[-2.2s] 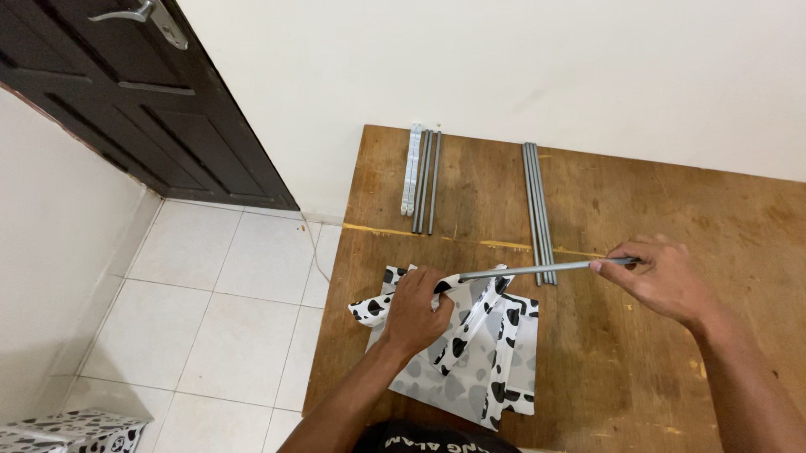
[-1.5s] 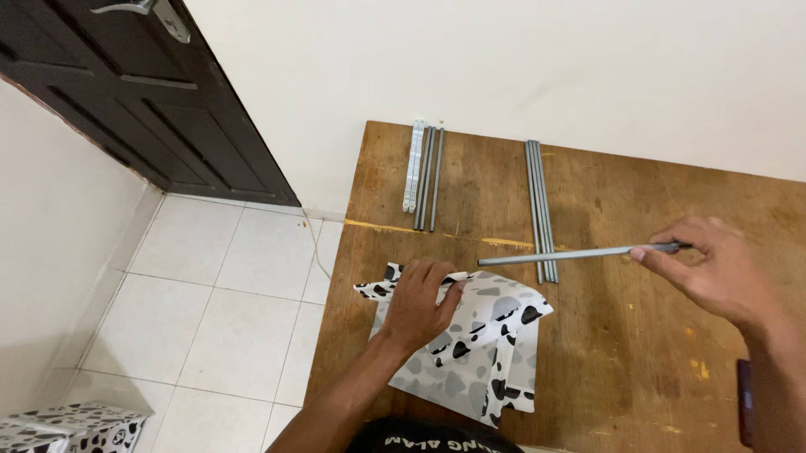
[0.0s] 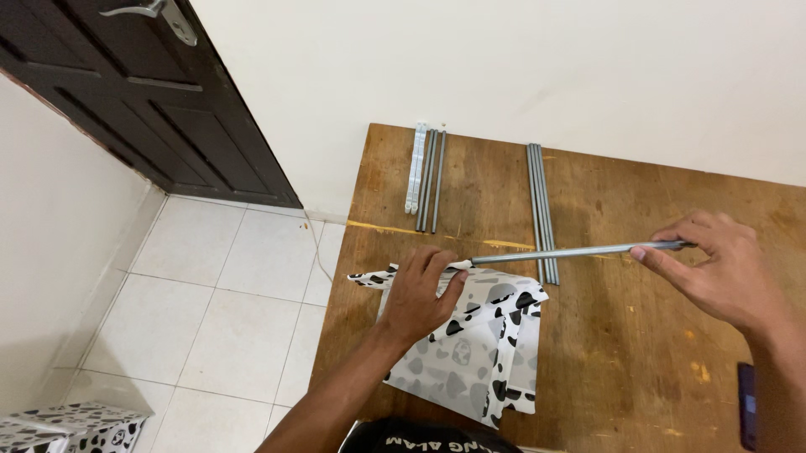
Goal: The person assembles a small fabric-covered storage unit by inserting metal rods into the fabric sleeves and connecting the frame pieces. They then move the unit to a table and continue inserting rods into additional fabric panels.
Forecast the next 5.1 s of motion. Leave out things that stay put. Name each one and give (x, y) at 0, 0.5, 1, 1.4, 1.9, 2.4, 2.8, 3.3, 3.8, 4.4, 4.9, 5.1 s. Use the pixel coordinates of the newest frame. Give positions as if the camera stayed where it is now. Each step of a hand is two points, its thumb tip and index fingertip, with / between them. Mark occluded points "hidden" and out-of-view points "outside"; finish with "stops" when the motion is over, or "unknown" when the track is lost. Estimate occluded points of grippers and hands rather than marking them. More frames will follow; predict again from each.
cow-print fabric panel: (469, 302) (453, 297) (434, 288) (475, 309) (479, 323) (455, 333) (432, 322) (424, 297) (423, 310) (433, 322) (437, 316) (438, 317)
short gray metal rod: (579, 252) (582, 249) (570, 246) (523, 256) (496, 251) (424, 315) (381, 314) (377, 276) (391, 282) stops
short gray metal rod: (440, 181) (440, 181) (440, 181) (440, 181) (440, 181) (440, 181) (440, 181) (435, 168) (497, 175) (589, 204) (547, 201) (543, 201)
left hand: (463, 275)/(453, 258) (464, 271)/(456, 254) (483, 279)/(472, 268) (501, 273)/(493, 265) (492, 261)/(485, 268) (444, 256)/(448, 264) (389, 271)/(388, 276) (386, 273)/(363, 256) (473, 266)/(460, 244) (481, 270)/(484, 268) (489, 270)/(494, 268) (489, 271)/(494, 269)
right hand: (635, 258)/(659, 253) (639, 260)/(663, 246) (640, 251)/(660, 230) (571, 252)/(572, 238) (503, 228)/(498, 213) (471, 264)/(462, 251) (465, 266)/(472, 269) (428, 216)/(439, 217) (501, 233)/(497, 238) (533, 254)/(527, 253) (517, 248)/(513, 252) (515, 251)/(512, 253)

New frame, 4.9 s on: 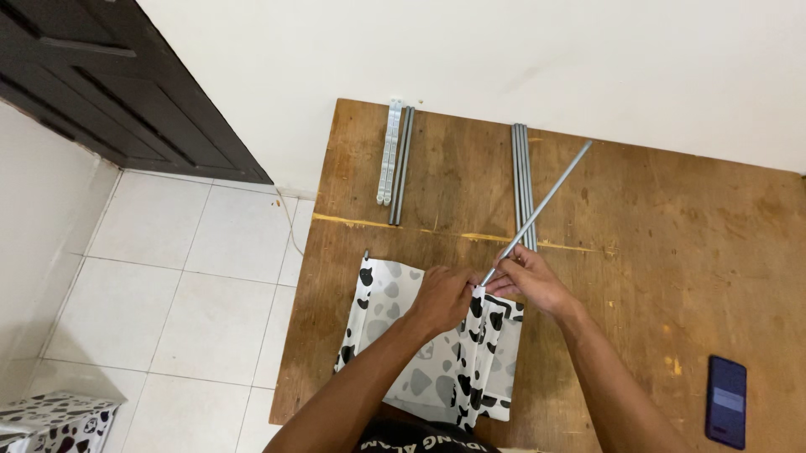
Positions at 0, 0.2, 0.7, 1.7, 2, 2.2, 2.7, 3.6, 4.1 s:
short gray metal rod: (536, 214) (532, 213) (506, 206) (499, 260) (484, 283) (477, 306) (471, 336) (462, 344) (462, 344)
left hand: (468, 287)/(474, 285) (468, 288)/(474, 286) (471, 288)/(475, 285) (480, 288)/(484, 288) (472, 277)/(478, 275) (469, 272)/(475, 269) (467, 270)/(471, 267) (356, 305)/(345, 288) (348, 316)/(337, 290)
right hand: (500, 261)/(496, 264) (498, 263)/(494, 265) (488, 269)/(490, 271) (499, 222)/(511, 195) (486, 237)/(489, 209) (483, 253)/(482, 232) (480, 270)/(474, 256) (498, 299)/(498, 285) (513, 347)/(518, 349)

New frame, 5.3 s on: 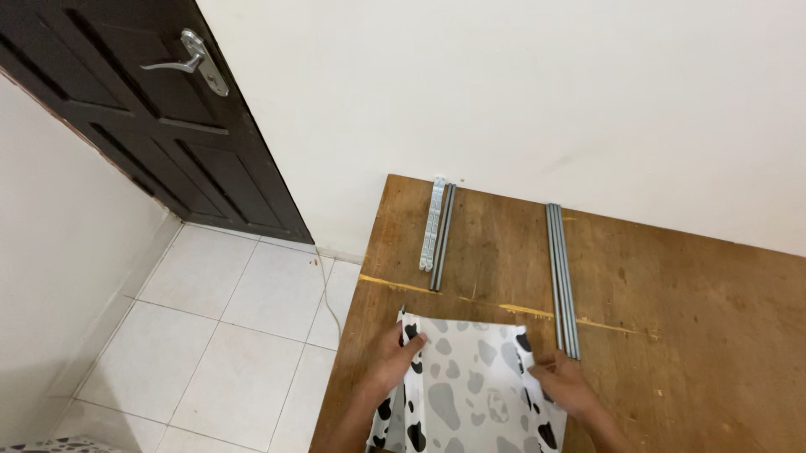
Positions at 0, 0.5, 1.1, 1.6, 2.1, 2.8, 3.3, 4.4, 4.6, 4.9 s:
cow-print fabric panel: (472, 388) (453, 350) (455, 367) (485, 415) (484, 423) (474, 412) (460, 414) (434, 364) (432, 362) (428, 359)
short gray metal rod: (446, 237) (444, 228) (505, 229) (562, 274) (535, 278) (503, 302) (438, 351) (388, 351) (385, 348) (377, 346)
left hand: (423, 337)/(423, 334) (423, 345)/(420, 333) (427, 328)/(429, 318) (453, 369)/(457, 355) (460, 374)/(460, 369) (454, 369)/(451, 371) (438, 355)/(436, 354) (399, 329)/(381, 303) (399, 333)/(380, 311) (408, 328)/(387, 309)
right hand: (531, 359)/(538, 348) (437, 270)/(448, 272) (478, 278)/(478, 283) (487, 333)/(481, 332) (474, 355)/(471, 356) (524, 269)/(561, 230) (458, 319)/(454, 300) (435, 276)/(444, 277) (431, 275)/(446, 273) (448, 275)/(459, 274)

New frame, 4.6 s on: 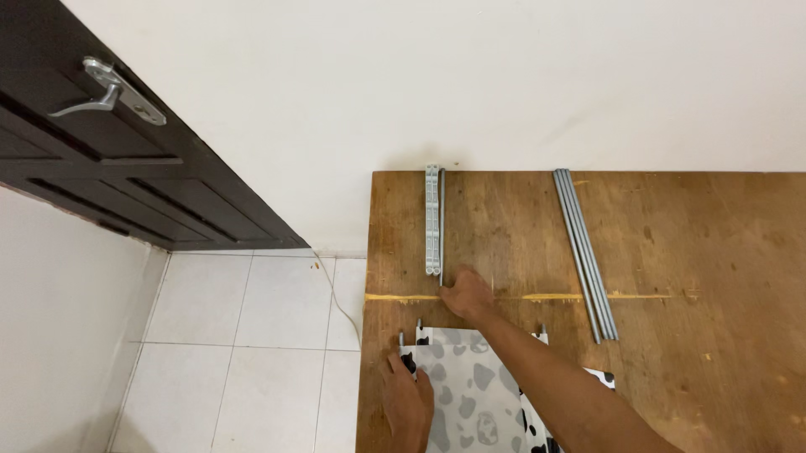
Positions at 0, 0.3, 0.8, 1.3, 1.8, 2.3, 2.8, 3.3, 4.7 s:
cow-print fabric panel: (466, 405) (461, 407) (459, 428) (469, 450) outside outside outside outside (473, 447)
short gray metal rod: (408, 396) (398, 400) (409, 422) stops
short gray metal rod: (442, 230) (452, 225) (583, 254) (592, 284) (605, 301) (594, 303) (565, 307) (591, 323) outside
left hand: (420, 370)/(393, 348) (429, 366)/(400, 347) (525, 378)/(516, 344) (524, 378)/(527, 373) (545, 405)/(549, 396) (547, 407)/(550, 400) (548, 407)/(551, 397) (562, 419)/(568, 411) (541, 387)/(542, 372)
right hand: (442, 290)/(457, 282) (460, 284)/(472, 278) (586, 344)/(578, 329) (573, 359)/(554, 356) (562, 375)/(563, 367) (565, 378)/(562, 368) (555, 394)/(557, 389) (591, 254)/(619, 202) (550, 399)/(547, 354)

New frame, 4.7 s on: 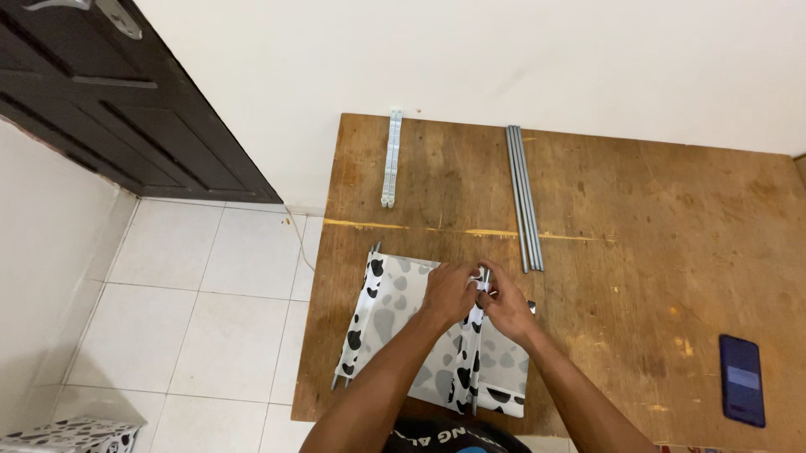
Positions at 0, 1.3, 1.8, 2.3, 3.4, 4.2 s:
cow-print fabric panel: hidden (409, 328) (372, 330) (356, 330) (386, 321) (398, 370)
cow-print fabric panel: (413, 330) (409, 328) (371, 331) (355, 331) (386, 321) (398, 370)
long cow-print fabric panel: (504, 371) (504, 371) (504, 371) (460, 350) (508, 274) (424, 295)
short gray metal rod: (475, 340) (453, 332) hidden hidden hidden hidden
left hand: (472, 283)/(475, 273) (380, 305)/(364, 290) (365, 303)/(357, 294) (337, 311)/(327, 285) (371, 310)/(341, 297) (424, 237)/(420, 228)
right hand: (479, 293)/(480, 260) (447, 323)/(458, 316) (382, 325)/(380, 314) (501, 301)/(508, 287) (552, 266)/(543, 262) (455, 222)/(445, 215)

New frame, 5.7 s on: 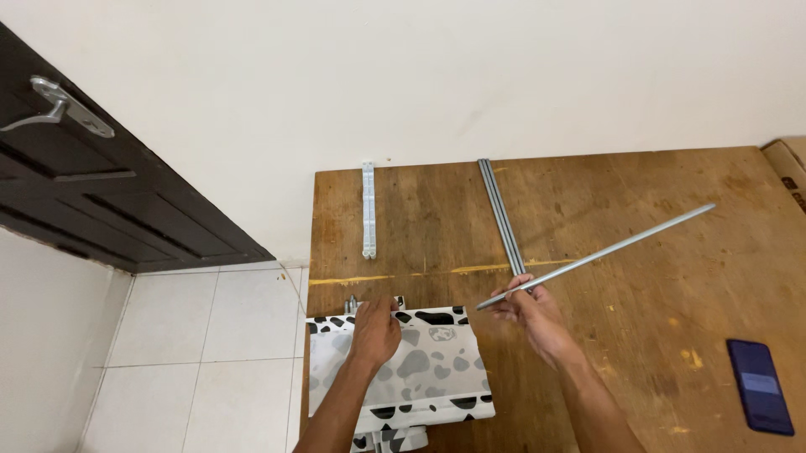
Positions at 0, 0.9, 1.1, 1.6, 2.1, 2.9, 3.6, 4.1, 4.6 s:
long cow-print fabric panel: (401, 367) (398, 377) (397, 375) (392, 376) (385, 389) (386, 385) (402, 382) (387, 363) (380, 348)
long gray metal rod: (596, 257) (574, 259) (579, 261) (581, 281) (528, 282) (404, 325) (360, 354) (336, 337) (340, 327)
left hand: (388, 321)/(393, 309) (387, 327)/(393, 316) (388, 327)/(393, 317) (412, 326)/(414, 314) (433, 325)/(428, 320) (432, 315)/(428, 311) (417, 293)/(416, 282) (379, 293)/(370, 269) (455, 326)/(447, 300)
right hand: (511, 290)/(510, 288) (495, 301)/(494, 298) (495, 301)/(494, 298) (477, 309)/(475, 303) (541, 266)/(529, 265) (475, 294)/(471, 279) (496, 291)/(499, 286) (520, 313)/(521, 307) (501, 277)/(514, 272)

